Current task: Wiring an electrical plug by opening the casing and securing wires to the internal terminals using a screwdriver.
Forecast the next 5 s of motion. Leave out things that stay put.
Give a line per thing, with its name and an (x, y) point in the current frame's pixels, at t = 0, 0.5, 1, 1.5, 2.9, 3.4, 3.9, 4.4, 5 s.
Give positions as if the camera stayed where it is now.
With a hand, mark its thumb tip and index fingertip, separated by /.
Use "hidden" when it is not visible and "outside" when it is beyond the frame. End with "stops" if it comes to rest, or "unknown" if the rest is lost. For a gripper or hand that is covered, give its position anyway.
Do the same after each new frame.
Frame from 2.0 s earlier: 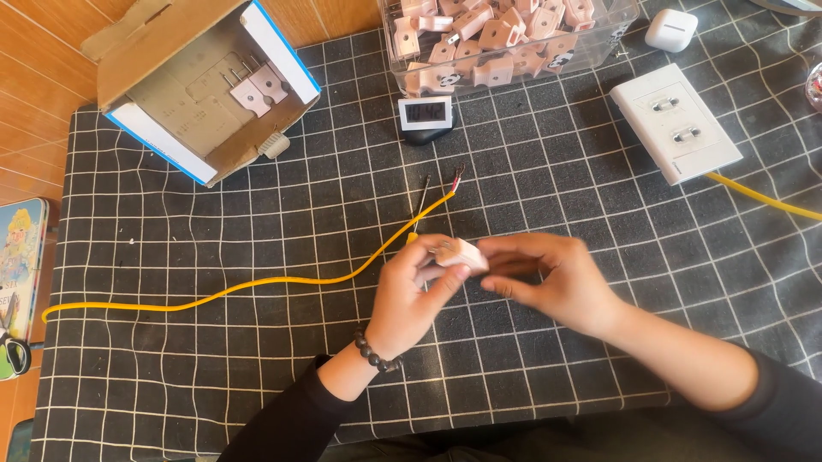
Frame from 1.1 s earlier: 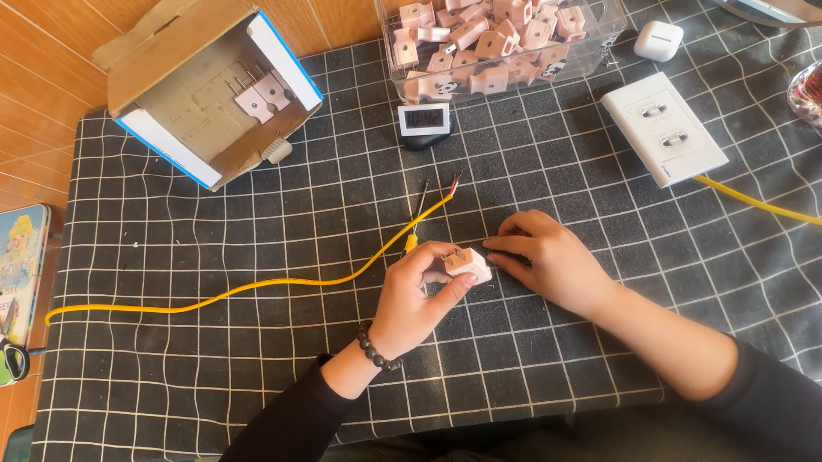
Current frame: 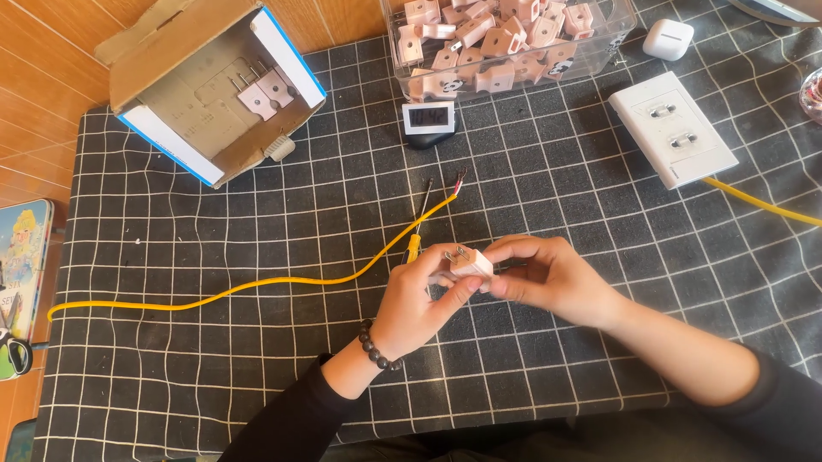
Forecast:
pink two-prong plug: (470, 264) (530, 199) (536, 197) (529, 203) (523, 207) (521, 209) (520, 211) (518, 215) (542, 191)
yellow and blue screwdriver: (415, 240) (416, 233) (428, 240) (452, 263) (444, 250) (452, 258) (446, 253) (448, 257) (427, 237)
left hand: (477, 280)/(472, 254) (427, 267)/(419, 238) (426, 252)/(422, 234) (448, 275)/(452, 257) (435, 255)/(439, 235) (455, 269)/(469, 265) (443, 262)/(448, 246) (443, 268)/(460, 257) (401, 245)/(423, 233)
right hand: (483, 288)/(471, 271) (533, 218)/(526, 208) (534, 216)/(529, 202) (521, 229)/(525, 209) (509, 233)/(528, 215) (510, 236)/(530, 217) (510, 237)/(528, 217) (509, 239)/(525, 226) (538, 210)/(535, 193)

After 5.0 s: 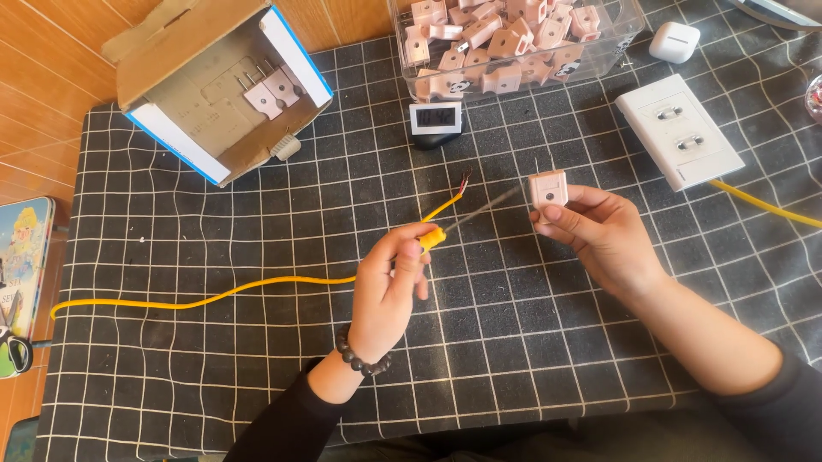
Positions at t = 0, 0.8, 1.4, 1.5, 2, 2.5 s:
pink two-prong plug: (548, 191) (547, 199) (538, 216) (536, 218) (544, 208) (530, 217)
yellow and blue screwdriver: (435, 236) (467, 270) (459, 259) (457, 255) (461, 254) (457, 262)
left hand: (409, 244)/(430, 232) (446, 263)/(479, 296) (454, 263)/(459, 251) (453, 266)/(457, 247) (460, 262)/(469, 242) (456, 267)/(471, 254)
right hand: (544, 210)/(541, 193) (537, 223)/(544, 198) (530, 235)/(551, 223) (527, 237)/(546, 223) (535, 225)/(564, 213) (525, 239)/(546, 222)

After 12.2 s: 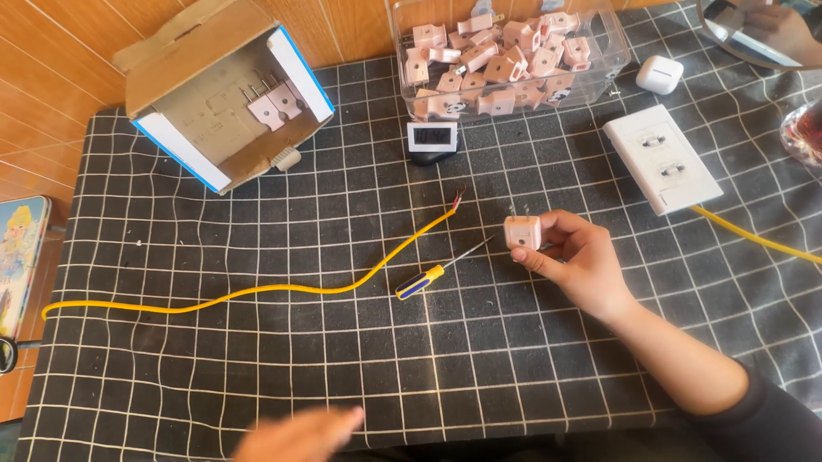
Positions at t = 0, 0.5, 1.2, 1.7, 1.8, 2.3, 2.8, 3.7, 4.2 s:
pink two-prong plug: (521, 232) (498, 302) (359, 224) (311, 178) (301, 169) (253, 123) stops
left hand: outside/(361, 404) (478, 316)/(494, 298) (355, 236)/(354, 215) (235, 105)/(239, 108) (228, 106)/(232, 108) (288, 151)/(292, 153) (482, 104)/(458, 96) (521, 303)/(522, 271) (395, 227)/(363, 263)
right hand: (517, 255)/(521, 234) (494, 317)/(494, 300) (495, 291)/(492, 271) (496, 290)/(495, 278) (497, 289)/(495, 278) (497, 295)/(496, 283) (502, 292)/(500, 284) (526, 256)/(484, 247) (510, 258)/(512, 250)

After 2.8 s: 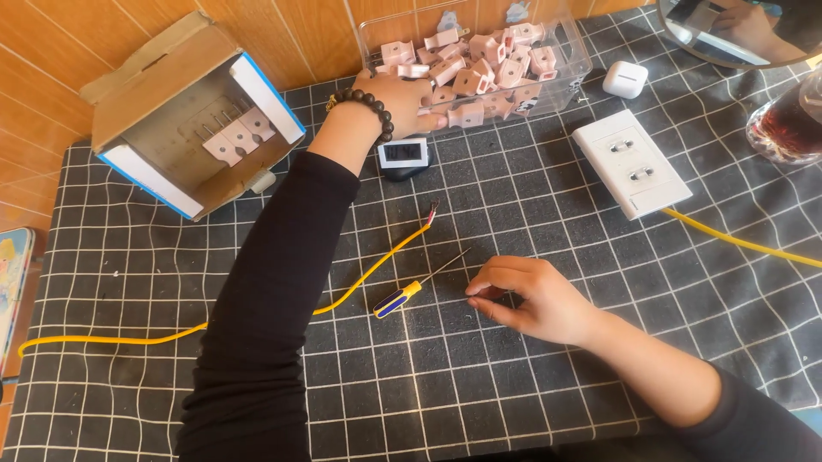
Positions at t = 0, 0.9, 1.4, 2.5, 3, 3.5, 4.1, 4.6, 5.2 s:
pink two-prong plug: hidden (487, 297) (488, 282) (494, 237) (503, 231) (507, 239) (509, 242) (509, 230) (511, 237)
yellow and blue screwdriver: (412, 289) (412, 289) (412, 289) (412, 289) (412, 289) (412, 289) (412, 284) (407, 254) (417, 268)
yellow cable with stripped wires: (319, 312) (319, 312) (319, 312) (245, 315) (235, 302) (234, 279) stops
left hand: (447, 117)/(425, 110) (483, 318)/(484, 285) (363, 245)/(334, 283) (387, 279)/(369, 295) (319, 269)/(336, 264) (337, 246)/(344, 237) (398, 308)/(410, 270) (408, 262)/(405, 239) (418, 274)/(420, 258)
right hand: (472, 305)/(469, 297) (493, 268)/(455, 259) (482, 269)/(485, 260) (489, 260)/(500, 213) (500, 246)/(507, 207) (499, 240)/(495, 202) (519, 222)/(512, 235) (525, 220)/(499, 220) (495, 254)/(494, 235)

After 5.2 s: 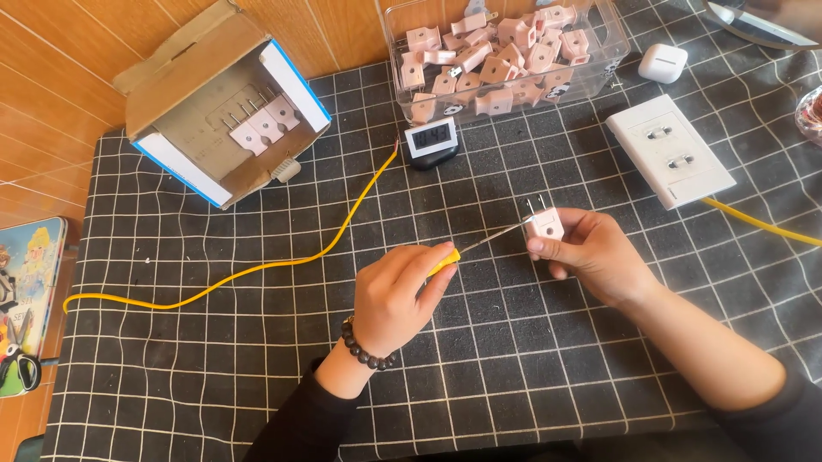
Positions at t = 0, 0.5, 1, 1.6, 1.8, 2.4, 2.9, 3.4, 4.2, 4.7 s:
left hand: (453, 264)/(456, 247) (446, 260)/(453, 246) (445, 264)/(466, 257) (451, 268)/(451, 229) (440, 258)/(451, 242) (417, 245)/(442, 250) (421, 247)/(446, 256) (455, 263)/(452, 232) (446, 255)/(451, 242) (447, 261)/(451, 232)
right hand: (528, 245)/(526, 226) (562, 213)/(524, 208) (544, 232)/(542, 223) (534, 244)/(552, 224) (537, 245)/(554, 227) (530, 254)/(546, 236) (532, 249)/(548, 233) (531, 239)/(546, 222) stops

